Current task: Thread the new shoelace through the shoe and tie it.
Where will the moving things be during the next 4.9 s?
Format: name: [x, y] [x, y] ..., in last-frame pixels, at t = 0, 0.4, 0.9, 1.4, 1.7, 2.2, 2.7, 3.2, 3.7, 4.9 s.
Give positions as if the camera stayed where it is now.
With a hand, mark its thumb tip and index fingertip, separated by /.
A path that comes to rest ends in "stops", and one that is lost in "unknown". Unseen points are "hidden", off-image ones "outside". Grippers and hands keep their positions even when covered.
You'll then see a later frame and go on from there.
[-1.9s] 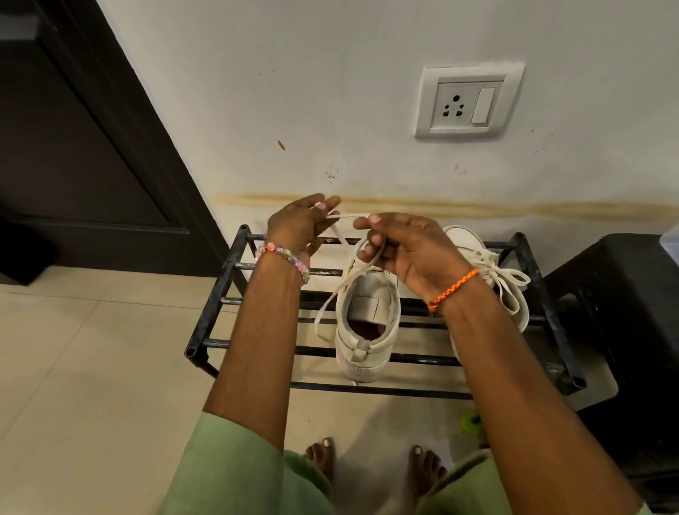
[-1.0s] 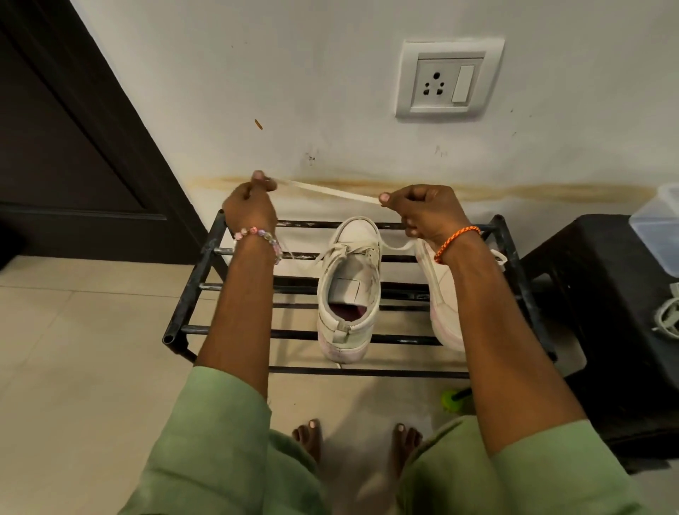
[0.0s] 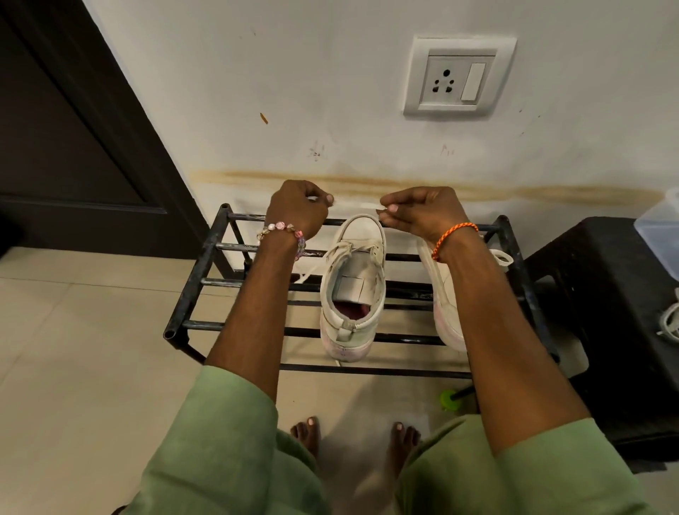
white shoelace: [350, 244] [354, 242] [366, 249] [377, 253] [377, 251] [382, 250] [377, 245] [375, 251] [373, 252] [366, 249]
left hand: [332, 194]/[331, 198] [364, 212]/[362, 218] [363, 248]/[356, 244] [373, 250]/[371, 250] [379, 250]/[365, 245] [385, 246]/[374, 246] [363, 256]/[361, 238] [357, 250]/[351, 250] [355, 249]/[346, 255] [359, 249]/[349, 266]
right hand: [389, 213]/[384, 204] [369, 211]/[377, 209] [372, 257]/[371, 259] [391, 269]/[379, 261] [385, 266]/[376, 256] [389, 251]/[381, 250] [406, 219]/[400, 214] [391, 247]/[389, 252] [382, 255]/[389, 262] [372, 247]/[383, 265]

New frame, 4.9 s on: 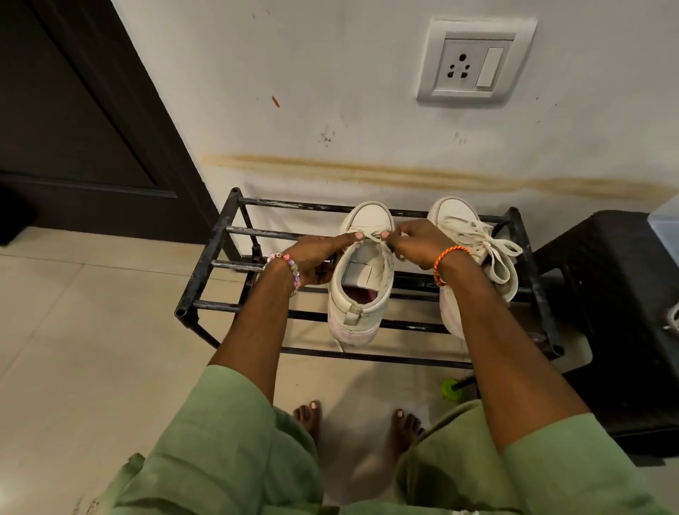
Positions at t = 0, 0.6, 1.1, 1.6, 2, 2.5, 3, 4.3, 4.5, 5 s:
white shoelace: [373, 236] [385, 229] [375, 237] [395, 214] [383, 235] [381, 235] [395, 236] [376, 237] stops
left hand: [366, 235]/[356, 252] [362, 237]/[353, 253] [361, 245]/[359, 255] [364, 260]/[361, 257] [365, 256]/[358, 257] [367, 258]/[358, 258] [369, 258]/[364, 260] [356, 231]/[350, 238] [351, 227]/[344, 237] [349, 220]/[345, 230]
right hand: [379, 233]/[389, 251] [397, 175]/[404, 191] [381, 226]/[394, 247] [409, 163]/[415, 184] [385, 193]/[403, 235] [389, 216]/[394, 231] [411, 204]/[419, 212] [383, 228]/[395, 244] [387, 228]/[396, 242] [414, 204]/[422, 200]

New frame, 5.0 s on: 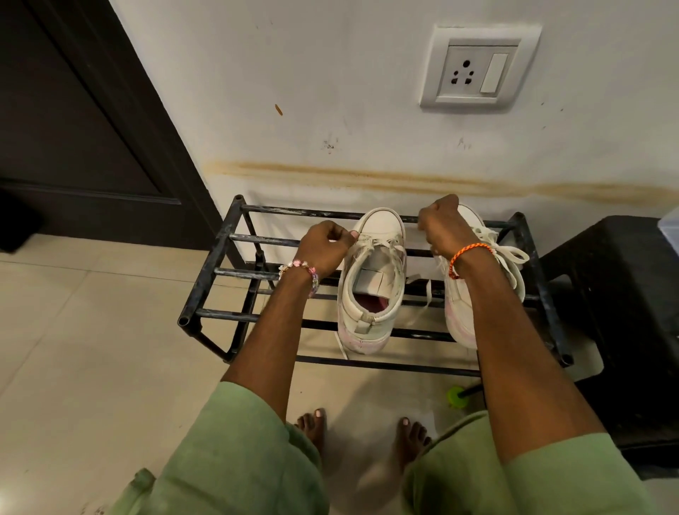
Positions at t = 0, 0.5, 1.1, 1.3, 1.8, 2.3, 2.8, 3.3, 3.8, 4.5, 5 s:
white shoelace: [386, 244] [384, 245] [374, 241] [373, 243] [375, 243] [375, 245] [372, 245] [373, 248] [376, 248] [372, 244] [334, 231]
left hand: [355, 230]/[351, 240] [360, 242]/[360, 242] [352, 241]/[351, 238] [358, 248]/[358, 247] [360, 246]/[356, 245] [357, 249]/[352, 253] [360, 249]/[356, 250] [365, 251]/[361, 251] [366, 250]/[366, 248] [361, 240]/[362, 241] [271, 165]/[274, 163]
right hand: [421, 213]/[429, 209] [411, 234]/[405, 222] [391, 216]/[384, 215] [388, 242]/[380, 235] [387, 243]/[403, 219] [389, 243]/[389, 236] [383, 244]/[387, 235] [387, 246]/[393, 240] [381, 253]/[383, 256] [377, 250]/[386, 241] [392, 265]/[396, 255]

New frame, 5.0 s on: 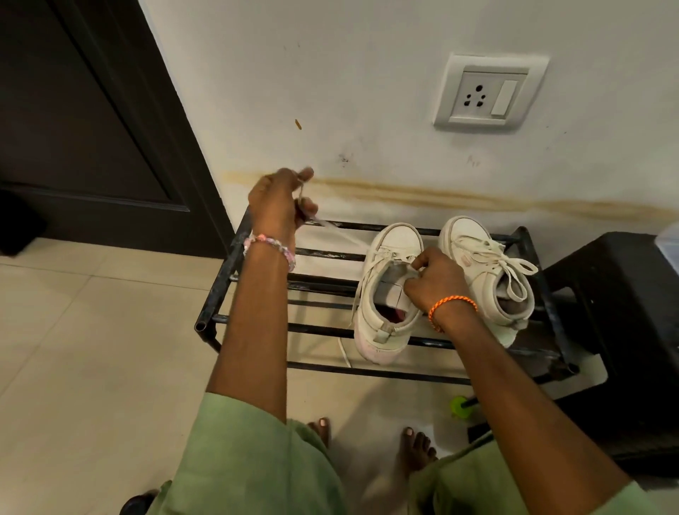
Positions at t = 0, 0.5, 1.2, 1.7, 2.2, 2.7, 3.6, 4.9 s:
white shoelace: [355, 242] [394, 256] [397, 259] [389, 249] [394, 251] [383, 247] [386, 249] [375, 247]
left hand: [298, 178]/[300, 176] [391, 251]/[387, 249] [393, 244]/[381, 269] [387, 202]/[392, 213] [386, 251]/[380, 254] [371, 203]/[376, 206] [370, 248]/[369, 255] [369, 228]/[374, 229]
right hand: [408, 275]/[412, 266] [410, 274]/[409, 272] [408, 272]/[404, 271] [412, 271]/[410, 271] [413, 263]/[411, 261] [411, 261]/[410, 259] [408, 261]/[416, 262] [394, 237]/[393, 238]

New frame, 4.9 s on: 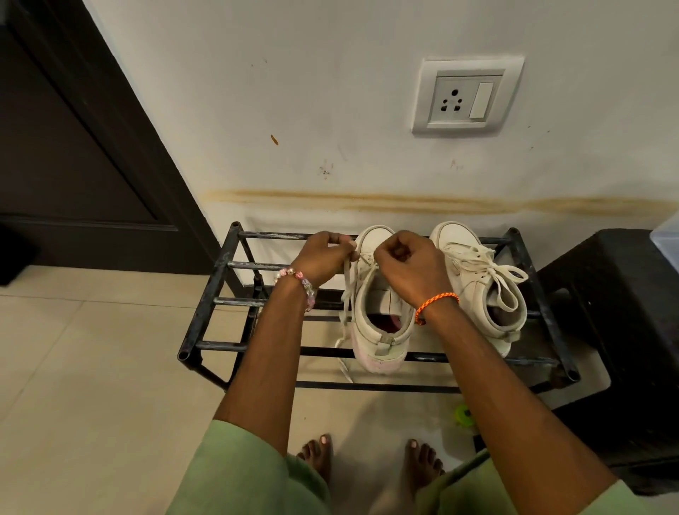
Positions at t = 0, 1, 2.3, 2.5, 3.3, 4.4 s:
white shoelace: [359, 262] [366, 261] [387, 256] [389, 256] [400, 268] [410, 251]
left hand: [352, 242]/[357, 243] [330, 207]/[335, 223] [385, 236]/[383, 231] [384, 239]/[385, 241] [388, 260]/[385, 261] [378, 277]/[364, 273]
right hand: [378, 250]/[376, 252] [400, 230]/[402, 247] [406, 247]/[410, 231] [397, 245]/[404, 229] [407, 286]/[403, 273] [438, 200]/[439, 202]

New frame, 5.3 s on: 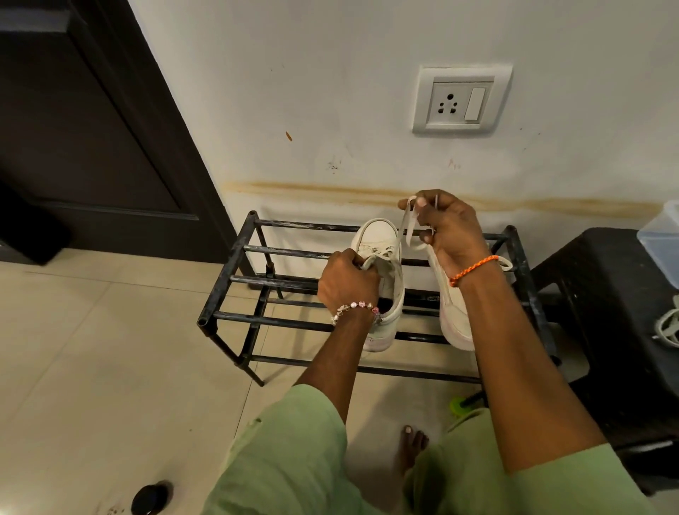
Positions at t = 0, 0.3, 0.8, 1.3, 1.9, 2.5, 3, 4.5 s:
white shoelace: [401, 234] [386, 253] [396, 239] [384, 252] [389, 256] [395, 254] [385, 249] [388, 256]
left hand: [370, 257]/[361, 261] [369, 259]/[361, 260] [368, 259]/[361, 262] [368, 257]/[361, 261] [368, 257]/[362, 260] [374, 255]/[363, 261] [356, 272]/[355, 267] [353, 247]/[351, 262]
right hand: [413, 202]/[412, 203] [394, 238]/[405, 262] [406, 194]/[409, 217] [388, 248]/[394, 267] [388, 250]/[392, 272] [413, 232]/[416, 239] [392, 235]/[401, 250] [420, 222]/[434, 233]

